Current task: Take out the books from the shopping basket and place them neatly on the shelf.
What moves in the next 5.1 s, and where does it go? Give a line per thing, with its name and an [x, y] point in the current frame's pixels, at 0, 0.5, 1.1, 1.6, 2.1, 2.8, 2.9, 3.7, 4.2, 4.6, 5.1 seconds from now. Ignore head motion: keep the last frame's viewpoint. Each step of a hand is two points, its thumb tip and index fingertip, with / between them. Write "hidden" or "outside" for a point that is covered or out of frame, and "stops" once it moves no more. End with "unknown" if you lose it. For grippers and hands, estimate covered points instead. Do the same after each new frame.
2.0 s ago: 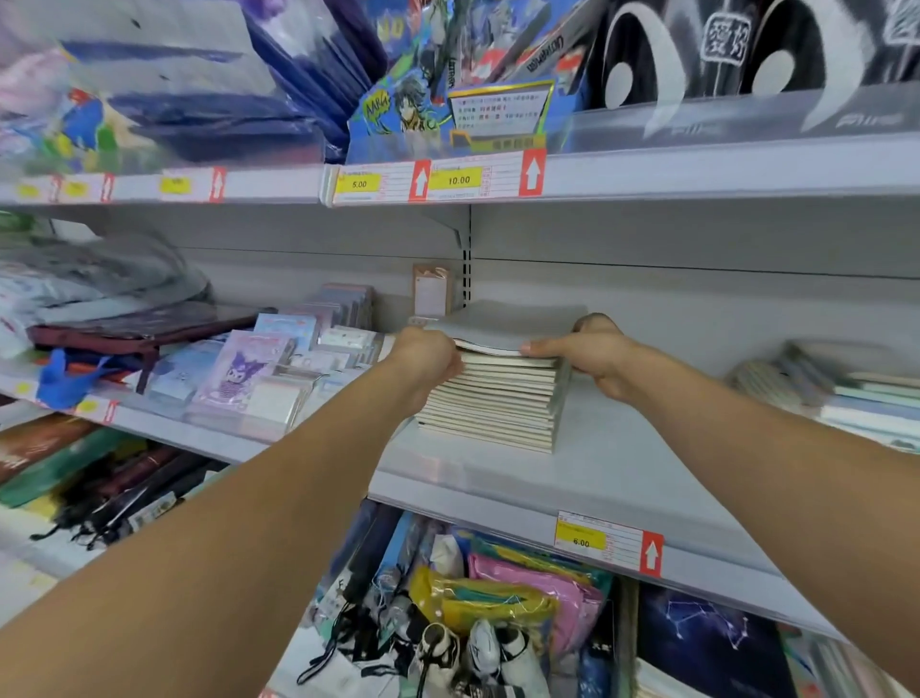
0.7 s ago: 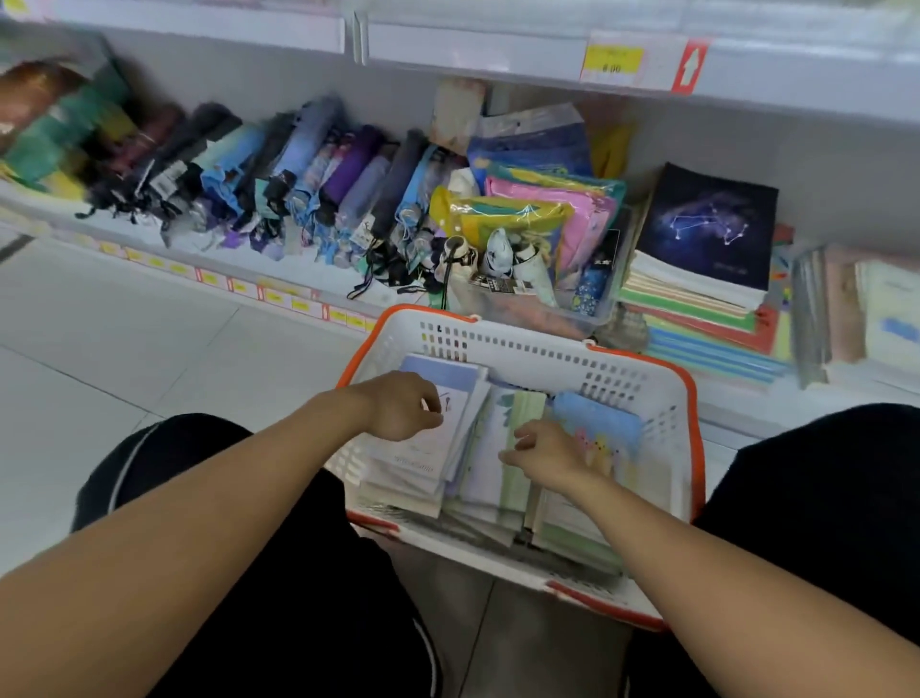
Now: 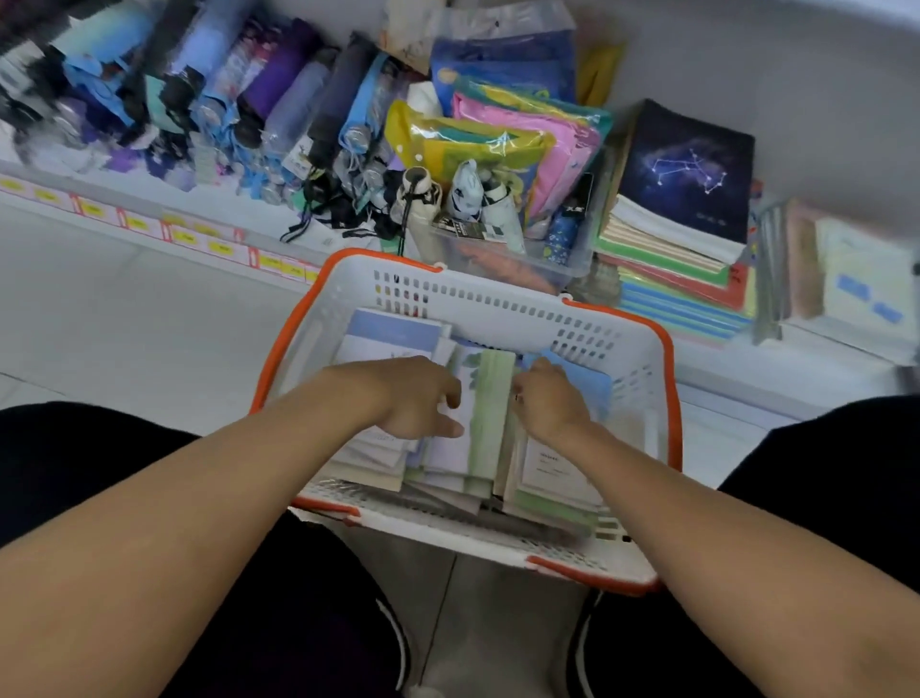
blue notebook with three rabbits: [563, 432] [561, 413] [457, 363] [471, 362] [553, 210] outside outside hidden hidden hidden hidden
green and yellow notebook with blue and purple bears: hidden [588, 453] [567, 442] [574, 442] [566, 265] hidden outside hidden hidden hidden hidden
green notebook with brown bear: hidden hidden hidden hidden [583, 442] [583, 442] [583, 442] [583, 442] [535, 451] [461, 357] [493, 362]
pink and yellow notebook with teacup: hidden hidden hidden hidden hidden hidden hidden hidden [590, 431] [566, 436] [570, 436]
left hand: [467, 425]/[456, 402] [555, 427]/[503, 400] [421, 351]/[422, 350] [439, 351]/[448, 351] [504, 291]/[514, 237] outside outside [484, 422]/[478, 428] [519, 452]/[519, 448] [440, 384]/[447, 372] [468, 375]/[481, 374]
right hand: [515, 395]/[518, 394] [552, 391]/[546, 394] [566, 439]/[524, 416] [557, 412]/[564, 413] [535, 202]/[548, 118] outside outside [542, 462]/[499, 433] [518, 430]/[500, 420] [563, 454]/[515, 430] [527, 420]/[519, 418]

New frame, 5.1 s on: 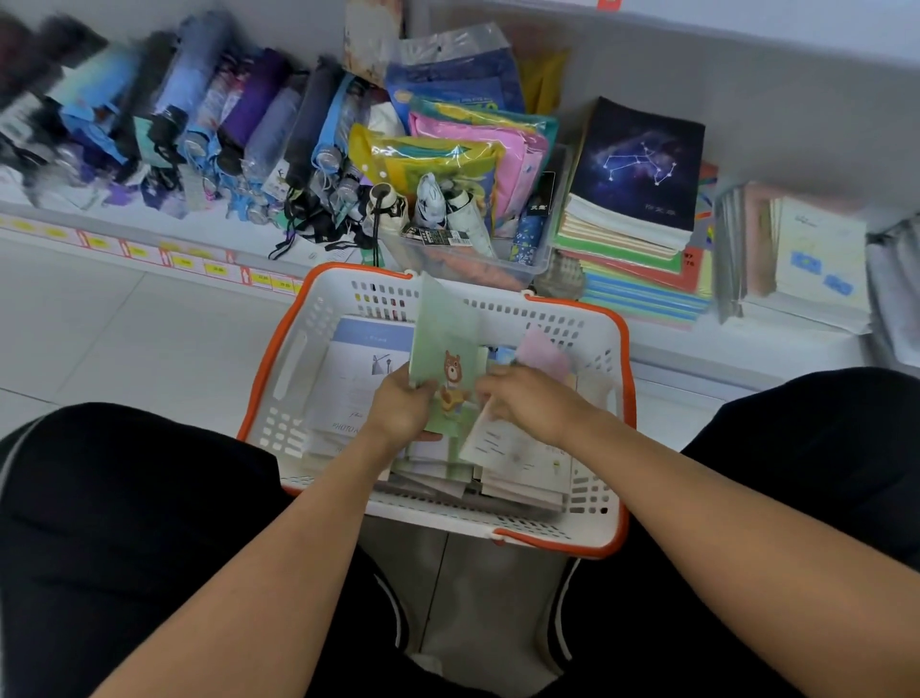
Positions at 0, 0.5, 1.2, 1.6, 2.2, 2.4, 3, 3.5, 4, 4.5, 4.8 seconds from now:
green notebook with brown bear: [446, 360] [391, 220] outside hidden hidden hidden hidden hidden hidden hidden hidden
pink and yellow notebook with teacup: [526, 420] [461, 273] outside outside hidden hidden hidden hidden hidden hidden hidden
yellow and blue notebook with small figures: hidden [533, 422] [533, 422] [533, 422] [533, 422] [533, 422] [530, 424] [432, 362] [438, 361] [435, 306] [432, 53]
blue notebook with three rabbits: hidden hidden hidden hidden hidden hidden hidden [531, 418] [539, 407] [500, 331] [421, 88]
left hand: [433, 372]/[445, 370] [413, 297]/[408, 262] outside outside [445, 408]/[446, 419] [460, 416]/[460, 426] [484, 425]/[476, 428] [417, 396]/[426, 391] [425, 389]/[431, 386] [449, 361]/[456, 343] [350, 146]/[375, 141]
right hand: [490, 408]/[483, 407] [477, 239]/[520, 179] outside outside [524, 453]/[479, 433] [528, 442]/[492, 437] [525, 435]/[514, 438] [531, 441]/[487, 420] [530, 424]/[523, 431] [456, 328]/[495, 257] [471, 121]/[468, 84]

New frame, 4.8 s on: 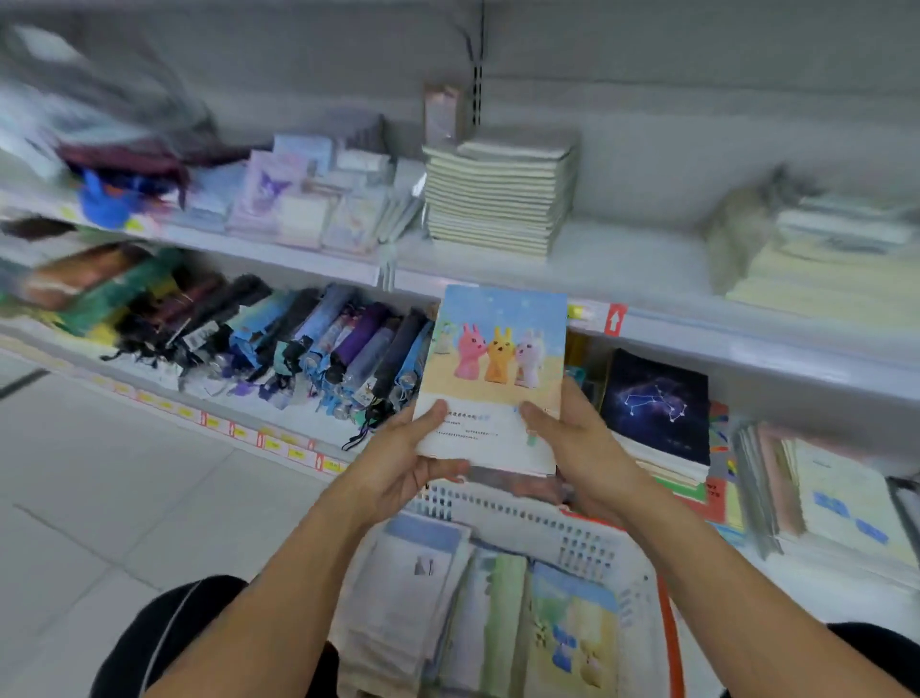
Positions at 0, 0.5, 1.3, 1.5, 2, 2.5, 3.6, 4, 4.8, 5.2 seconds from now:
yellow and blue notebook with small figures: [500, 372] [525, 97] hidden hidden hidden hidden hidden hidden hidden hidden
blue notebook with three rabbits: [493, 377] [529, 90] hidden hidden hidden hidden hidden hidden hidden hidden
yellow and blue notebook with small figures: [571, 633] [571, 633] [571, 633] [571, 633] [507, 588] [474, 563] [503, 556] [463, 454] [499, 228] [514, 132]
blue notebook with three rabbits: hidden hidden hidden hidden [568, 653] [568, 653] [531, 597] [508, 494] [507, 107] [514, 116]
left hand: [445, 408]/[461, 404] [466, 83]/[455, 96] [495, 577]/[497, 585] [492, 640]/[491, 644] [487, 609]/[494, 619] [455, 596]/[461, 593] [492, 587]/[497, 581] [470, 536]/[474, 507] [465, 147]/[465, 128] [473, 139]/[463, 137]
right hand: [524, 401]/[523, 379] [557, 110]/[553, 97] [555, 672]/[520, 627] [575, 685]/[522, 651] [561, 595]/[556, 567] [574, 665]/[528, 645] [510, 610]/[500, 602] [510, 472]/[540, 415] [530, 143]/[530, 142] [522, 137]/[538, 135]

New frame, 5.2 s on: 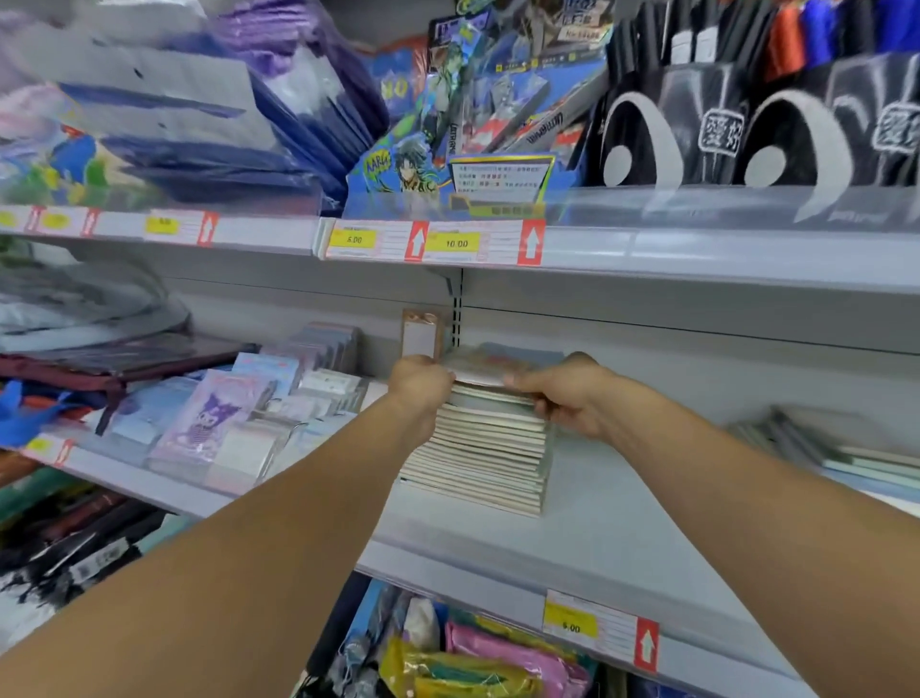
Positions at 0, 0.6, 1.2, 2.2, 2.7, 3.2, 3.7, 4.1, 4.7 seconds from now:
blue notebook with three rabbits: outside outside outside outside outside [477, 655] [475, 374] hidden hidden
green notebook with two pink bears: hidden hidden outside outside outside outside [473, 369] [499, 410] hidden
left hand: [450, 379]/[440, 372] outside outside outside outside outside [411, 406]/[407, 403] [437, 581]/[441, 586] outside
right hand: [506, 385]/[523, 382] outside outside outside outside outside [528, 374]/[521, 359] [577, 513]/[569, 541] outside

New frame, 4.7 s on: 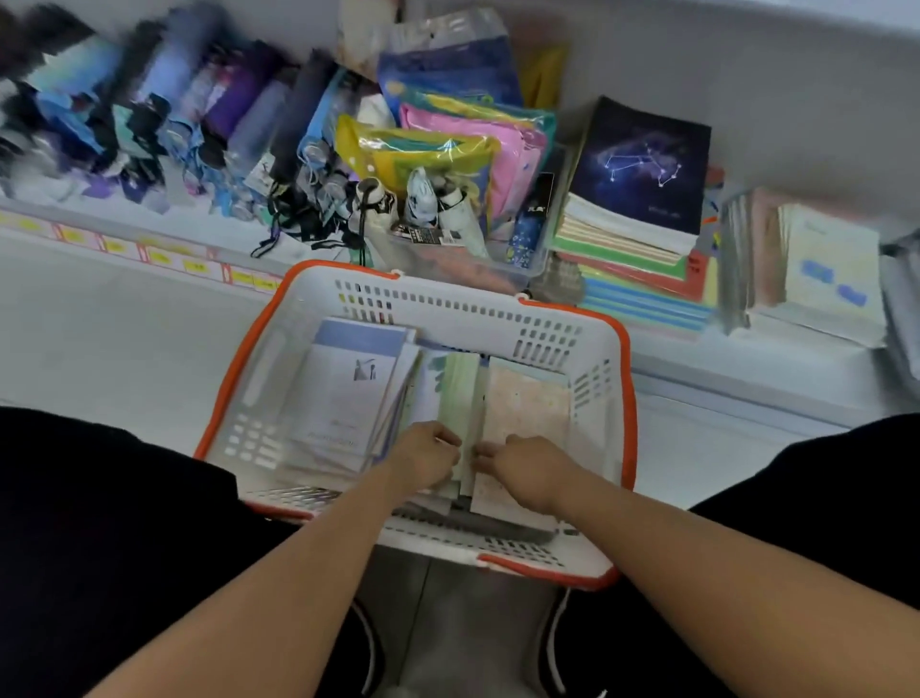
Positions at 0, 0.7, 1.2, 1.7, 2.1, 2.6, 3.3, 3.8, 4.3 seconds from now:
peach patterned notebook: [522, 432] [454, 352] [430, 357] [453, 302] [257, 63] hidden outside hidden hidden
green and yellow notebook with blue and purple bears: hidden [518, 454] [522, 438] [490, 361] [396, 185] outside outside hidden hidden
pale blue notebook: hidden hidden hidden [515, 436] [515, 436] [515, 436] [515, 436] [515, 436] [533, 414]
left hand: [453, 456]/[460, 451] [424, 396]/[428, 387] [403, 382]/[408, 388] [430, 341]/[459, 360] [321, 244]/[336, 224] outside outside [446, 418]/[444, 422] [500, 441]/[474, 427]
right hand: [500, 467]/[466, 456] [515, 414]/[504, 414] [511, 463]/[471, 460] [449, 365]/[444, 346] [423, 181]/[478, 83] outside outside [512, 451]/[475, 434] [510, 439]/[503, 436]

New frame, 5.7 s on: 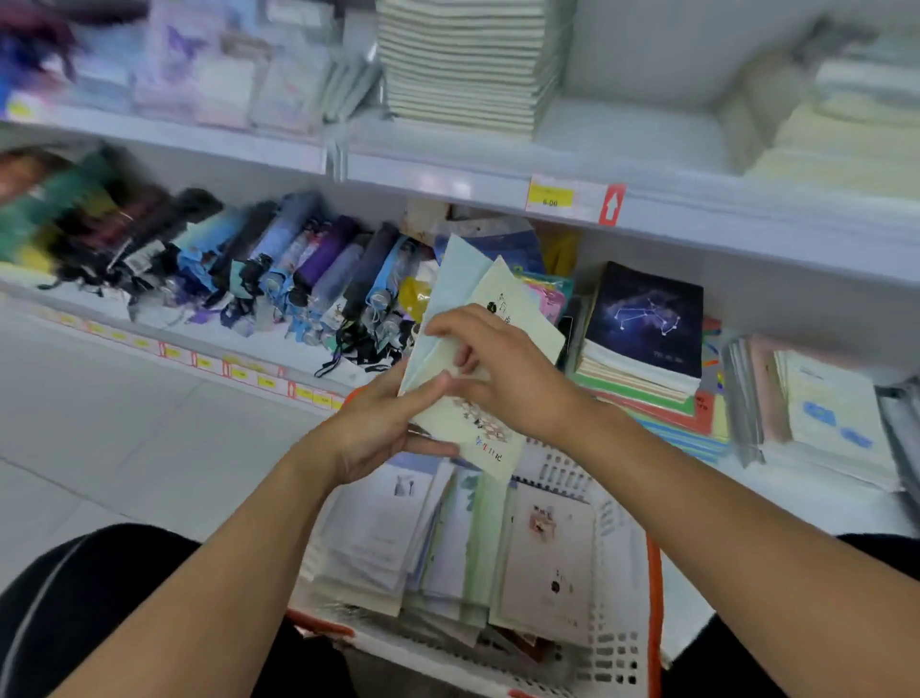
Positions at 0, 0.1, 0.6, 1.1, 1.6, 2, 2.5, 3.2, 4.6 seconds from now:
pale blue notebook: [450, 305] [437, 223] outside outside hidden hidden hidden hidden hidden
cream illustrated notebook: [489, 370] [483, 327] outside outside hidden hidden hidden hidden hidden
pale pink illustrated notebook: [546, 564] [546, 564] [546, 564] [546, 564] [546, 564] [546, 564] [562, 553] [474, 470] [466, 133]
pale pink illustrated notebook: hidden hidden hidden hidden hidden hidden hidden [547, 547] [474, 145]
left hand: [447, 375]/[463, 364] [434, 347]/[443, 318] [430, 50]/[443, 21] outside [478, 373]/[486, 368] [489, 571]/[490, 570] [528, 563]/[512, 555] [441, 518]/[452, 498] [429, 212]/[418, 159]
right hand: [445, 390]/[425, 336] [438, 335]/[422, 249] outside/[518, 6] outside [520, 438]/[526, 455] [534, 584]/[502, 560] [534, 565]/[531, 566] [547, 570]/[504, 556] [515, 214]/[515, 167]

